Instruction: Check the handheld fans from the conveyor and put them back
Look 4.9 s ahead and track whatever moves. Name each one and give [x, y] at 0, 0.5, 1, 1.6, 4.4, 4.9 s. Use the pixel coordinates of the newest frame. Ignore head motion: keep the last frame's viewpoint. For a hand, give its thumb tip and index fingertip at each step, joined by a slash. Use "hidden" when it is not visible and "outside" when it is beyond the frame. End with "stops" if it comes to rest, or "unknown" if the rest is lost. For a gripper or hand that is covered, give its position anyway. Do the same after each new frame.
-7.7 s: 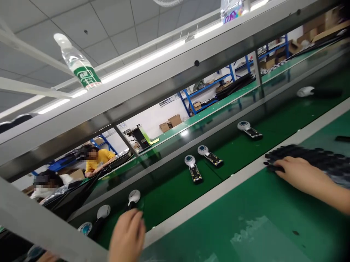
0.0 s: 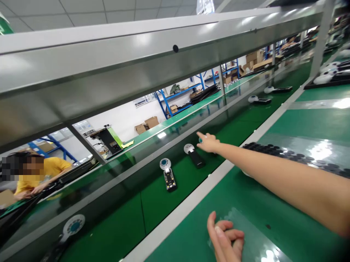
handheld fan with white head and black handle: [207, 142] [231, 141] stops
handheld fan with white head and black handle: [194, 155] [209, 189] [229, 218] outside [190, 155] [190, 155]
handheld fan with white head and black handle: [168, 175] [168, 175] [168, 175] [168, 175] hidden [236, 220]
left hand: [208, 222]/[210, 214] [199, 218]/[203, 210] unknown
right hand: [196, 145]/[197, 142] [221, 191]/[213, 189] outside outside unknown

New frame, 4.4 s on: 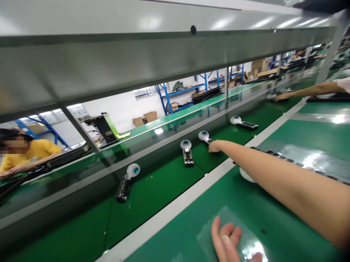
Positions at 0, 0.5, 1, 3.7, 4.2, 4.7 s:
handheld fan with white head and black handle: hidden [243, 229] outside [217, 156] [215, 145] [215, 145]
handheld fan with white head and black handle: [127, 182] [127, 182] [127, 182] [127, 182] [181, 154] [239, 231]

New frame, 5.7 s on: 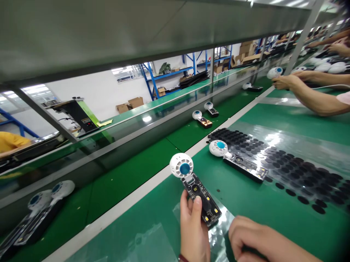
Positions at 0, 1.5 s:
right hand: [236, 251]/outside [206, 186]/[204, 189]

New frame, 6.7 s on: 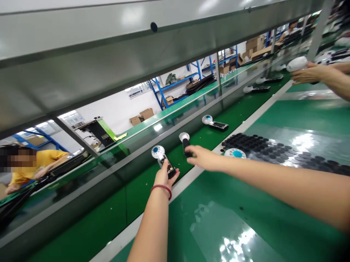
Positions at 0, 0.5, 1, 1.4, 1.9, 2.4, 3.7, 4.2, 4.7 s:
handheld fan with white head and black handle: [186, 144] [249, 116] stops
handheld fan with white head and black handle: [164, 161] [219, 205] [225, 209] [231, 209] [233, 208] [232, 207] [199, 190] [166, 159] [183, 159]
handheld fan with white head and black handle: [241, 157] [241, 157] [241, 157] [241, 157] [241, 157] [241, 157] [241, 157] [270, 178] [229, 244]
left hand: [167, 161]/[171, 164] [228, 214]/[222, 211] [215, 214]/[220, 210] [217, 214]/[217, 207] [219, 214]/[216, 210] [220, 215]/[216, 210] [198, 185]/[189, 180] [178, 161]/[173, 158] [199, 205]/[241, 226]

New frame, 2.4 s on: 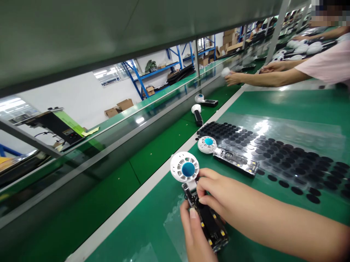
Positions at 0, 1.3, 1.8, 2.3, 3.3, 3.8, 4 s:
handheld fan with white head and black handle: [197, 198] [167, 184] [135, 153] [151, 152] stops
handheld fan with white head and black handle: [226, 156] [226, 156] [235, 161] [198, 234] [205, 237] stops
left hand: [189, 204]/[188, 199] [169, 177]/[161, 174] [151, 155]/[147, 152] [167, 200]/[206, 214] [179, 208]/[197, 201] [180, 211]/[194, 201] [180, 211]/[194, 202]
right hand: [207, 195]/[205, 203] [260, 161]/[249, 154] [250, 176]/[245, 160] outside [212, 231]/[216, 247] [212, 229]/[215, 244] [212, 227]/[214, 244]

